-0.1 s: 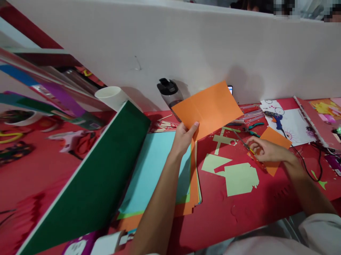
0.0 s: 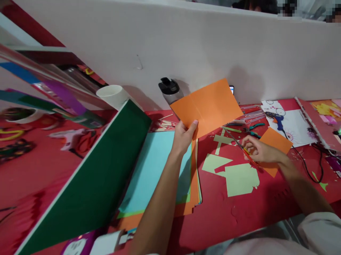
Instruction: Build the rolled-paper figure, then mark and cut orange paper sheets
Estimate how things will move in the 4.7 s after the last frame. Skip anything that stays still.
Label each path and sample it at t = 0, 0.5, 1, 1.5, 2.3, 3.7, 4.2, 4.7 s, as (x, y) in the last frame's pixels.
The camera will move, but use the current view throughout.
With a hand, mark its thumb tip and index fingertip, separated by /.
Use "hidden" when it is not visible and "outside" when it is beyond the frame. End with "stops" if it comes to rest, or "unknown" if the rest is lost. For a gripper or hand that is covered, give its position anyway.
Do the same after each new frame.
orange paper sheet: (208, 108) (191, 100) (199, 105) (207, 108) stops
red and yellow scissors: (247, 151) (221, 149) (219, 144) (218, 142) stops
left hand: (198, 119)/(196, 122) (185, 115)/(185, 119) unknown
right hand: (246, 160)/(243, 147) (217, 164)/(212, 143) (211, 150)/(211, 146) (213, 149)/(211, 145) (212, 148)/(210, 144) stops

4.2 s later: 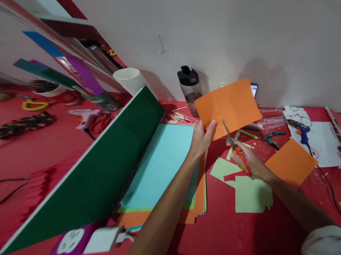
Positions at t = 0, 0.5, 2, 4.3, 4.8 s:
orange paper sheet: (229, 108) (229, 109) (237, 113) (241, 119) (240, 120)
left hand: (216, 120)/(214, 125) (216, 120)/(214, 127) (224, 123)/(219, 131) (230, 126)/(226, 132) (230, 127)/(226, 133)

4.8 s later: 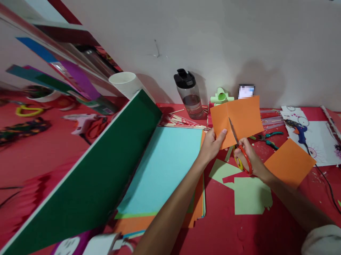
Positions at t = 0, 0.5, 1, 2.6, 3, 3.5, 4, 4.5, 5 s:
orange paper sheet: (238, 121) (238, 121) (234, 123) (230, 129) (232, 129) (233, 130) (233, 130) (240, 130) (241, 131)

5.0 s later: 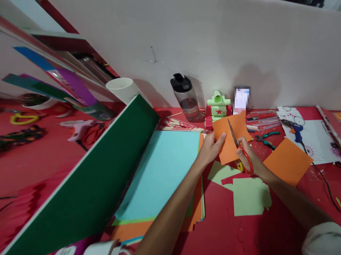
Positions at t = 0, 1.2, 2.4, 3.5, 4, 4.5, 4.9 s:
orange paper sheet: (237, 132) (241, 131) (243, 130) (245, 140) (245, 140) (249, 141) (236, 142)
red and yellow scissors: (238, 147) (241, 144) (241, 142) (252, 154) (248, 175) (267, 182) (267, 182)
narrow orange paper piece: hidden (228, 144) (231, 146) (200, 138) (196, 151) (198, 160) (198, 160)
left hand: (228, 133)/(224, 139) (231, 135)/(225, 143) (234, 137)/(224, 145) (208, 134)/(200, 132) (202, 132)/(200, 125) (228, 145)/(228, 139) (223, 134)/(220, 132)
right hand: (234, 148)/(236, 148) (238, 147)/(237, 146) (238, 145)/(238, 146) (234, 163)/(235, 154) (243, 178)/(240, 176) (245, 167)/(241, 162) (248, 139)/(247, 124)

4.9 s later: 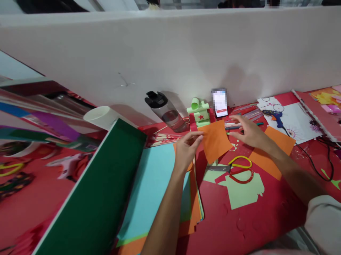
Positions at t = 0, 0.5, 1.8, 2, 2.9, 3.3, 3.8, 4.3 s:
orange paper sheet: (216, 140) (215, 152) (216, 145) (216, 145) (214, 148) (216, 140) (225, 154) (219, 145)
left hand: (205, 136)/(204, 135) (204, 140)/(200, 131) (203, 138)/(197, 139) (204, 139)/(198, 139) (200, 139)/(198, 142) (206, 144)/(203, 144) (212, 147)/(206, 149) (203, 139)/(198, 139)
right hand: (230, 135)/(227, 121) (223, 140)/(219, 131) (223, 143)/(219, 134) (223, 143)/(219, 138) unknown

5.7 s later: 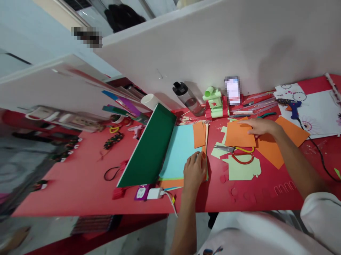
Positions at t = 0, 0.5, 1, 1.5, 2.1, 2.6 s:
large orange paper sheet: (173, 183) (173, 183) (173, 183) (173, 183) (173, 183) (202, 156)
left hand: (203, 159)/(204, 152) (199, 157)/(201, 149) (189, 157)/(195, 145) (200, 156)/(198, 155) (201, 158)/(199, 154) (194, 156)/(197, 155)
right hand: (247, 135)/(237, 124) (248, 133)/(239, 128) (237, 135)/(231, 127) (210, 145)/(208, 144) (205, 145)/(205, 143) (198, 146)/(198, 143)

